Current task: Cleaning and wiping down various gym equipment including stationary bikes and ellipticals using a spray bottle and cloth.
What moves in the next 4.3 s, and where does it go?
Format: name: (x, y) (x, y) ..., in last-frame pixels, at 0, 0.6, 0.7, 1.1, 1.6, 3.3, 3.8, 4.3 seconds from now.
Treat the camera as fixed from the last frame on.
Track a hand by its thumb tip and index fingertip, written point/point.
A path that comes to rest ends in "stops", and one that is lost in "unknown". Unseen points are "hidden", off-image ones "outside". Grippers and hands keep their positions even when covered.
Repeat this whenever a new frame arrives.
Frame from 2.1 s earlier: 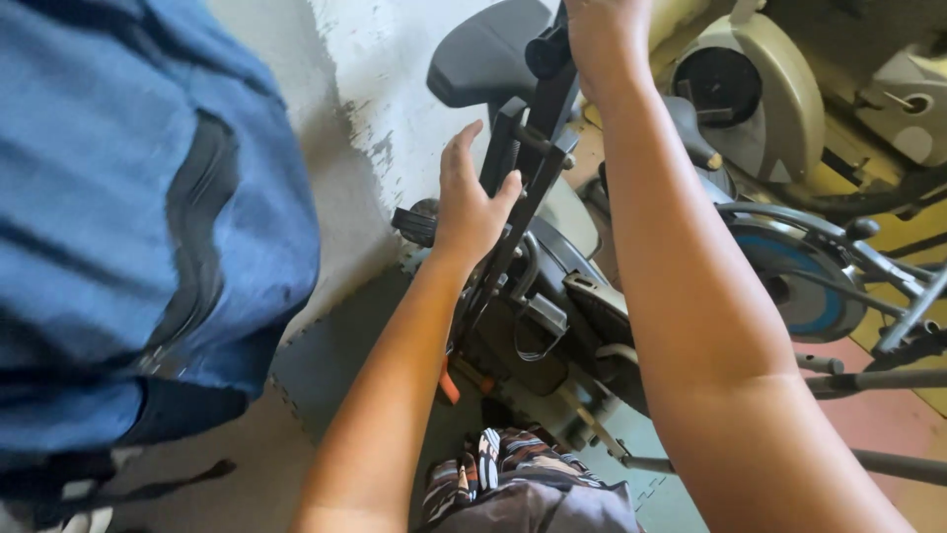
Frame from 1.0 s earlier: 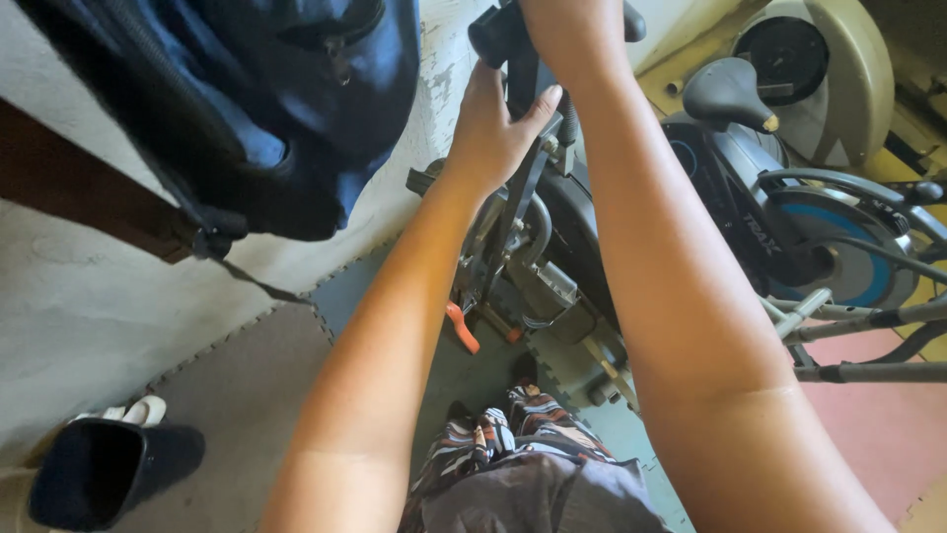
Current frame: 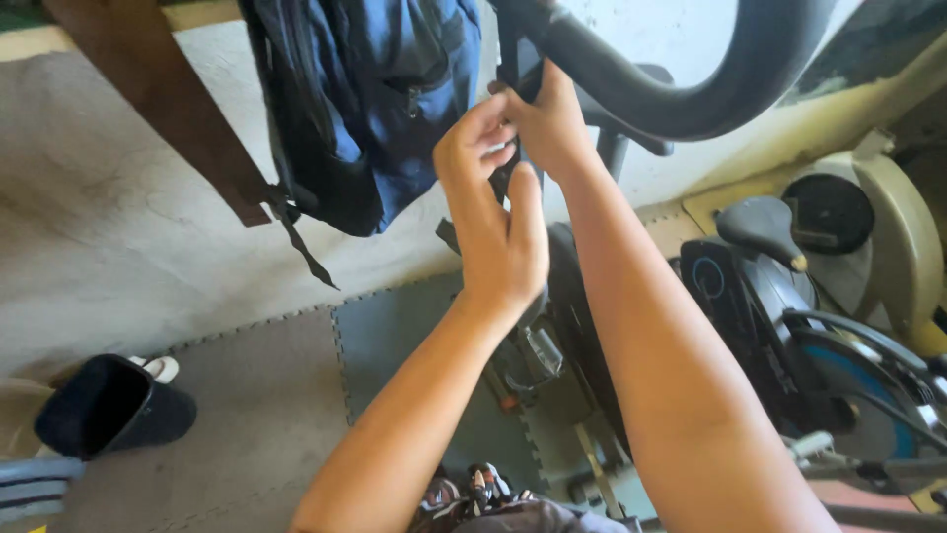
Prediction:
black exercise bike with orange trim: (518, 303) (504, 209) (494, 196) (472, 296) (429, 280) (509, 374) (562, 374) (552, 338)
left hand: (531, 173)/(495, 118) (827, 36)/outside (763, 30)/outside (578, 42)/(536, 10) (349, 38)/(323, 12) (346, 294)/(353, 307) (506, 307)/(502, 326) unknown
right hand: (508, 79)/(522, 56) (483, 75)/(517, 65) (464, 71)/(498, 64) (354, 32)/(391, 39) (407, 93)/(452, 67) unknown

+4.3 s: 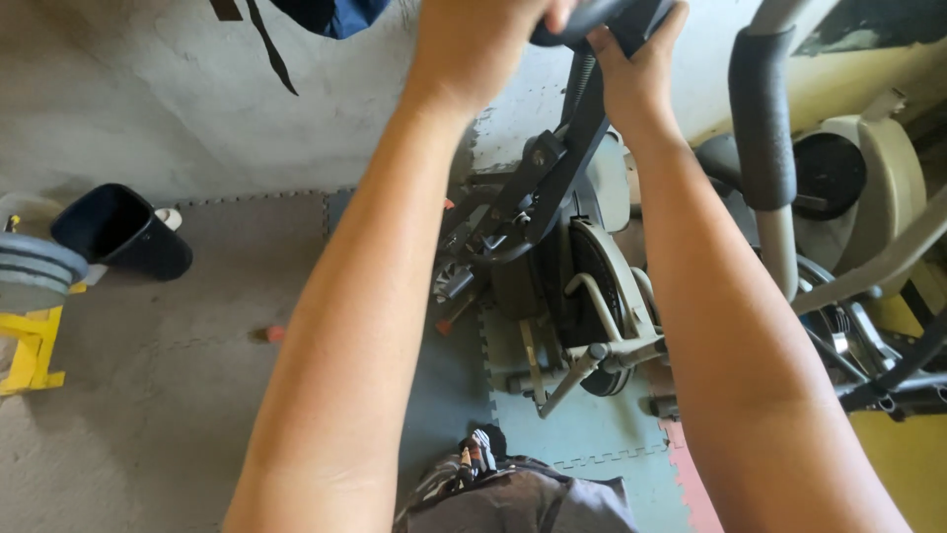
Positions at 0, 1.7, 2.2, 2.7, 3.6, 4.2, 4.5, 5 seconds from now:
white-framed elliptical with black housing: (595, 281) (595, 281) (595, 281) (595, 281) (613, 239) (622, 236) (617, 229) (624, 238)
right hand: (598, 34)/outside (589, 156)/(636, 85) (602, 174)/(643, 116) (674, 335)/(648, 325) (781, 230)/(740, 238) (752, 228)/(765, 267) (746, 237)/(759, 271) (755, 244)/(764, 278)

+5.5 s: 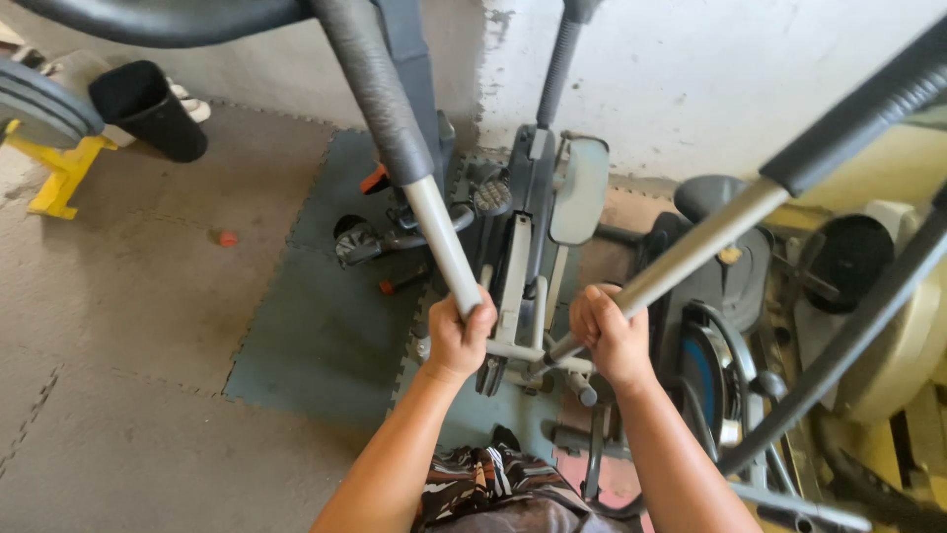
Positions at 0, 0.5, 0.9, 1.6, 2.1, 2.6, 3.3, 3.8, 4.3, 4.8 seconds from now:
gray elliptical with blue flywheel ring: (707, 341) (707, 341) (707, 341) (828, 362) outside outside outside outside outside outside
left hand: (489, 306)/(487, 311) (614, 352)/(607, 340) (762, 432)/(781, 403) (822, 410)/(801, 392) (922, 409)/(906, 361) outside outside outside outside outside
right hand: (591, 291)/(596, 328) (673, 373)/(687, 346) (822, 509)/(831, 493) (780, 498)/(788, 469) (871, 522)/(913, 531) outside outside outside outside outside

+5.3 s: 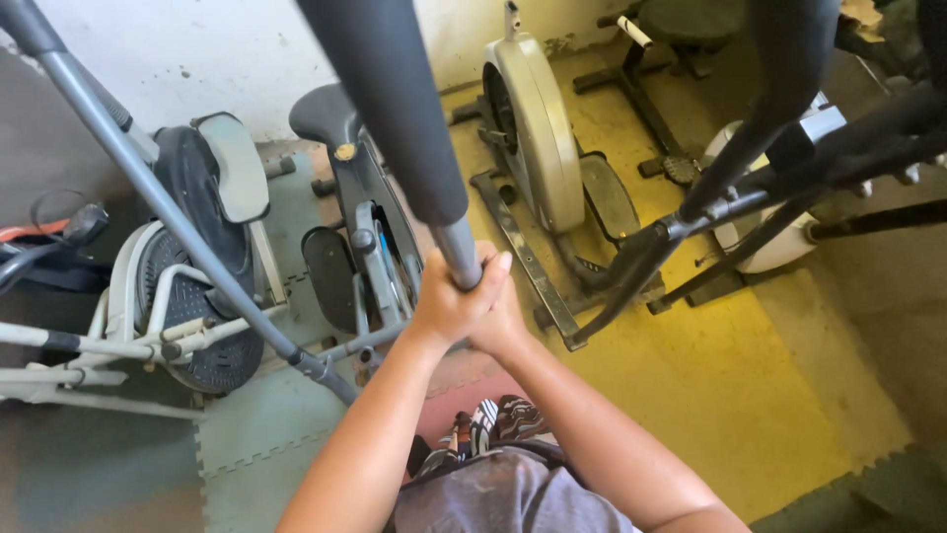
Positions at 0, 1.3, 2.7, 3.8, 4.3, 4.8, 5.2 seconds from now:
gray elliptical with blue flywheel ring: (373, 244) (351, 243) (361, 232) (366, 231) (369, 234) (370, 237) (384, 249)
left hand: (507, 260)/(490, 290) (379, 321)/(375, 295) (238, 242)/(237, 245) (218, 235)/(218, 243) (219, 236)/(220, 241) (228, 244)/(210, 249) (353, 358)/(353, 334)
right hand: (448, 283)/(456, 264) (462, 266)/(472, 280) (473, 246)/(475, 262) (455, 232)/(459, 248) (462, 230)/(464, 245) (465, 237)/(468, 251) (475, 358)/(514, 334)

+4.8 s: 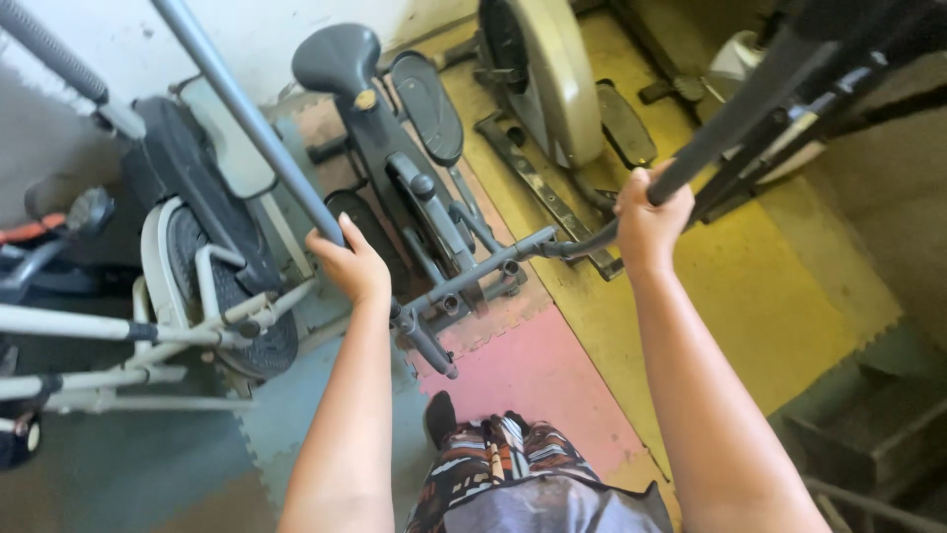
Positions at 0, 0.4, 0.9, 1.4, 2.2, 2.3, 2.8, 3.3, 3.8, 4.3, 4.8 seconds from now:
gold elliptical with black handles and silver console: (547, 81) (547, 81) (547, 81) (547, 81) (547, 81) (547, 81) (547, 81) (547, 81) (919, 35) (912, 16) (926, 21)
left hand: (348, 217)/(326, 225) (547, 312)/(560, 287) (700, 374)/(727, 338) (765, 309)/(762, 261) (808, 262)/(781, 209) (839, 263)/(819, 200) outside outside outside/(915, 33) outside/(924, 15) outside/(937, 13)
right hand: (641, 171)/(649, 185) (654, 296)/(698, 265) (743, 388)/(762, 367) (820, 331)/(812, 309) (809, 272)/(791, 254) (820, 273)/(804, 254) outside outside outside outside outside

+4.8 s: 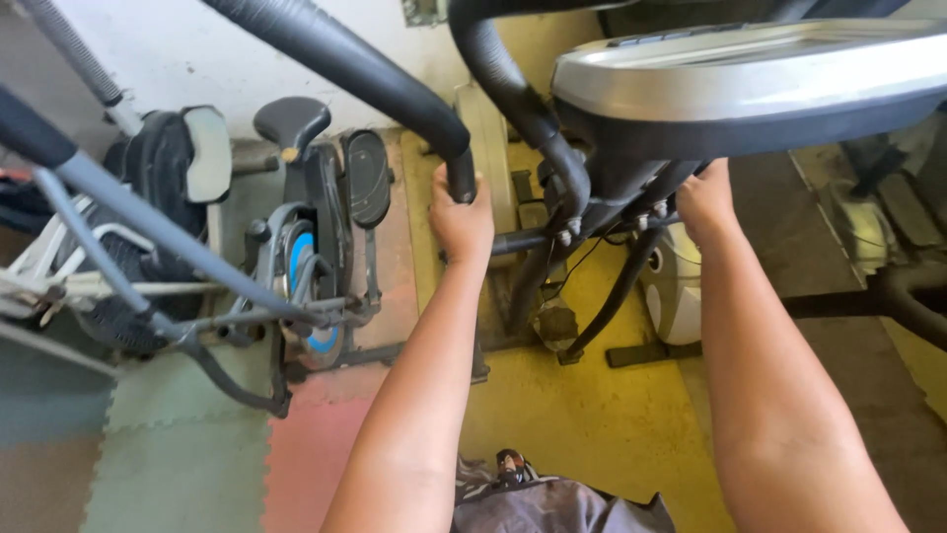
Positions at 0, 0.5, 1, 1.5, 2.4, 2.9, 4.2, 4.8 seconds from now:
gold elliptical with black handles and silver console: (491, 178) (486, 171) (470, 160) (473, 159) (475, 177) (486, 174) (759, 398) (797, 355)
left hand: (480, 178)/(461, 169) (485, 182)/(482, 177) (485, 177)/(483, 172) (484, 173)/(488, 172) (492, 170)/(491, 170) (484, 169)/(432, 152) (789, 112)/(691, 57) outside
right hand: (672, 157)/(688, 137) (672, 157)/(685, 131) (668, 134)/(673, 118) (700, 131)/(697, 122) (689, 142)/(695, 134) (905, 68)/outside outside outside

